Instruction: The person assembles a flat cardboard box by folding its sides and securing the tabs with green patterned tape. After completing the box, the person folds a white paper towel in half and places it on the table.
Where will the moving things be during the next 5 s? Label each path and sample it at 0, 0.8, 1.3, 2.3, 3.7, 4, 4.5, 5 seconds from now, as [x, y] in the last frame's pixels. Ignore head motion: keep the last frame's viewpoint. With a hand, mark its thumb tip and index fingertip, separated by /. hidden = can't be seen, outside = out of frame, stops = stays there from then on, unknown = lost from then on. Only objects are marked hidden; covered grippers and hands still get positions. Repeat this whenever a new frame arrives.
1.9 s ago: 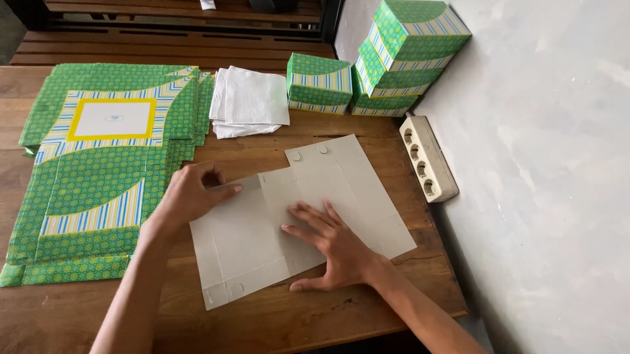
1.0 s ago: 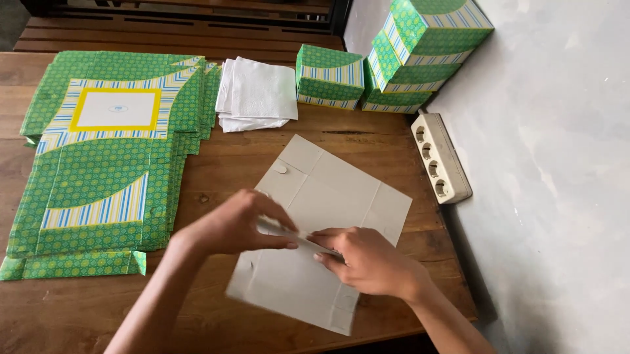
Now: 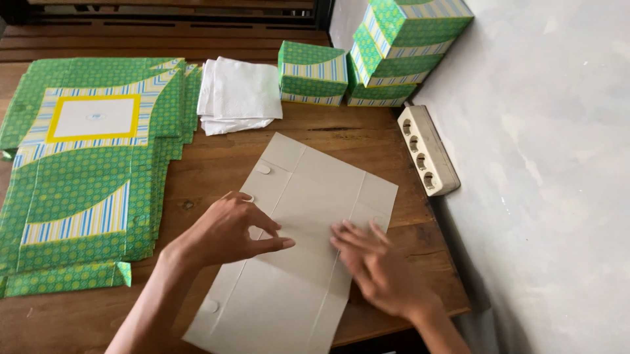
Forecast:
green patterned cardboard box with white inside: [295, 248] [281, 243] [299, 235] stops
left hand: [293, 246]/[278, 243] [301, 256]/[294, 195] [304, 259]/[312, 194] [305, 255]/[332, 219] [308, 257]/[334, 224] [307, 256]/[335, 222] [345, 269]/[356, 233] [348, 245]/[355, 232]
right hand: [342, 255]/[325, 238] [360, 275]/[362, 245] [401, 247]/[406, 225] [403, 265]/[410, 241] [364, 247]/[363, 247] [359, 245]/[359, 248] [365, 252]/[359, 250] [396, 284]/[383, 262]

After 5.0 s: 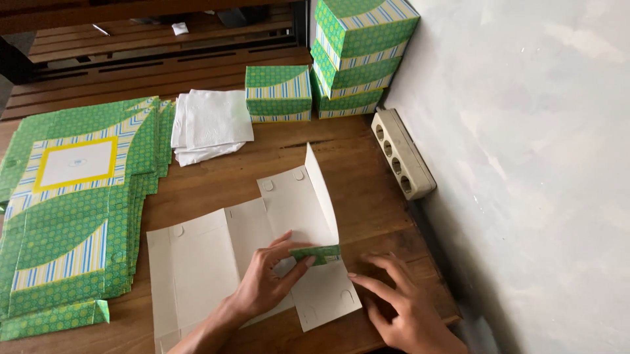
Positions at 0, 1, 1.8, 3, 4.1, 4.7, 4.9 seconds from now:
green patterned cardboard box with white inside: [258, 254] [243, 250] [249, 249] [246, 250] [244, 249] [245, 244] [247, 244]
left hand: [312, 261]/[319, 247] [293, 260]/[308, 245] [298, 277]/[319, 267] [298, 279]/[318, 268] [308, 302]/[323, 281] [307, 297]/[324, 289] [310, 299]/[322, 292]
right hand: [368, 297]/[350, 276] [330, 281]/[328, 284] [328, 275]/[327, 280] [331, 278]/[324, 280] [334, 290]/[332, 279] [333, 291]/[334, 286] [331, 293]/[334, 289]

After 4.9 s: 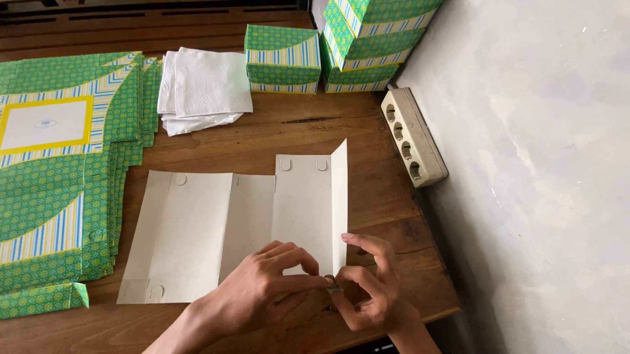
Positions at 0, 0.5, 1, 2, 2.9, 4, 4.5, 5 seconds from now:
green patterned cardboard box with white inside: [248, 229] [252, 228] [254, 226] [253, 226] [243, 227] [248, 240] [230, 264] [246, 272]
left hand: [317, 291]/[332, 285] [324, 296]/[333, 282] [311, 280]/[334, 284] [318, 308]/[328, 277] [270, 286]/[268, 278] [279, 243]/[274, 206] [284, 270]/[282, 245] [294, 314]/[307, 282]
right hand: [337, 284]/[341, 280] [335, 284]/[338, 280] [332, 291]/[336, 283] [331, 279]/[329, 280] [317, 279]/[309, 270] [340, 174]/[338, 178] [314, 234]/[311, 232] [327, 309]/[332, 305]

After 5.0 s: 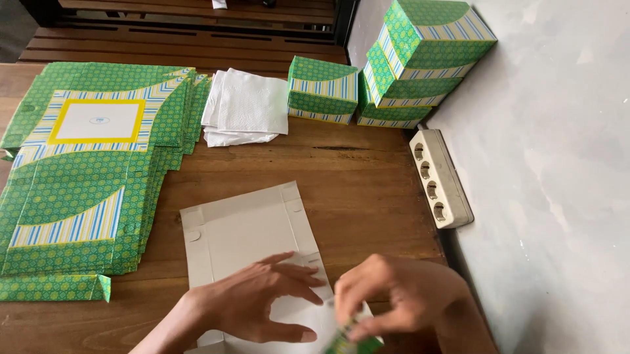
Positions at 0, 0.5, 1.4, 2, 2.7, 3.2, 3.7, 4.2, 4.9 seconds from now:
green patterned cardboard box with white inside: [268, 290] [263, 289] [272, 275] [315, 243] [318, 220] [316, 208] [322, 218] [319, 207] [321, 204]
left hand: [309, 341]/[323, 310] [298, 323]/[307, 298] [288, 258]/[296, 222] [225, 304]/[260, 253] [250, 245]/[250, 240] [251, 237]/[251, 232] [270, 249]/[272, 244] [273, 246]/[273, 241] [275, 250]/[285, 244]
right hand: [350, 340]/[353, 337] [297, 318]/[293, 315] [279, 285]/[266, 271] [328, 252]/[330, 216] [292, 250]/[299, 238] [288, 284]/[270, 269] [287, 279]/[272, 275] [292, 267]/[288, 267] [287, 260]/[288, 259]

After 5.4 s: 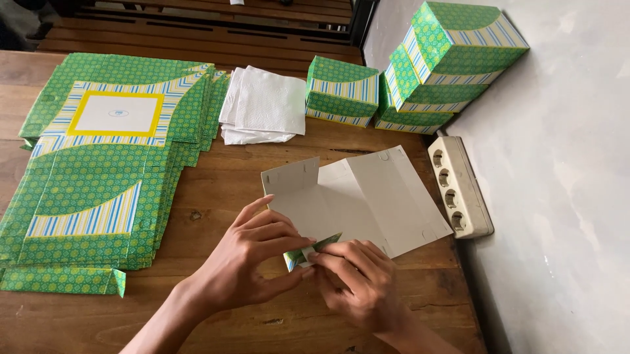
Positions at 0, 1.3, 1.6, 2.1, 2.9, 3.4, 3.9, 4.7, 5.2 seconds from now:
green patterned cardboard box with white inside: [345, 208] [346, 210] [345, 210] [346, 210] [347, 214] [337, 215] [332, 215] [327, 221] [328, 218]
left hand: [312, 270]/[313, 245] [303, 279]/[302, 278] [303, 278]/[302, 278] [302, 276]/[301, 277] [293, 274]/[295, 262] [274, 273]/[290, 249] [298, 255]/[298, 248] [311, 279]/[301, 294] [320, 270]/[304, 281]
right hand: [312, 259]/[314, 257] [307, 275]/[316, 272] [307, 276]/[312, 270] [304, 278]/[311, 268] [316, 272]/[311, 246] [341, 277]/[329, 241] [349, 282]/[333, 241] [336, 264]/[333, 260] [323, 273]/[336, 269]

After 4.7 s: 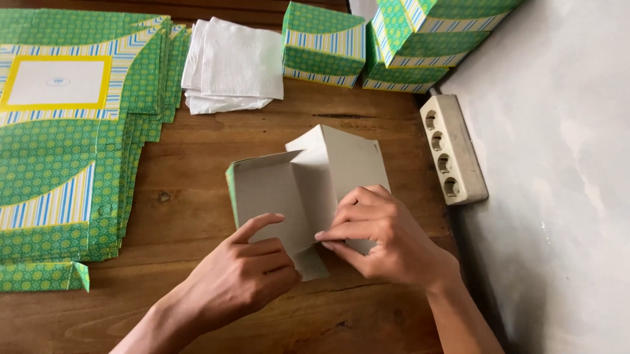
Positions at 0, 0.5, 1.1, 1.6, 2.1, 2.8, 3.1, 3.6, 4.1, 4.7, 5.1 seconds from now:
green patterned cardboard box with white inside: [309, 200] [310, 195] [313, 197] [312, 193] [312, 189] [316, 192] [316, 190] [309, 185] stops
left hand: [294, 265]/[283, 280] [304, 253]/[286, 266] [299, 255]/[299, 257] [300, 253]/[297, 257] [303, 242]/[300, 244] [297, 251]/[304, 252] [295, 256]/[307, 253] [294, 244]/[303, 247] [292, 237]/[298, 247] [304, 242]/[301, 241] [301, 239]/[300, 243]
right hand: [320, 246]/[317, 242] [307, 256]/[321, 252] [308, 293]/[291, 227] [329, 246]/[310, 235] [328, 240]/[323, 234] [324, 231]/[324, 232] [323, 231]/[321, 231] [322, 228]/[322, 230] [314, 233]/[316, 235] [315, 252]/[304, 229] [315, 246]/[304, 227]

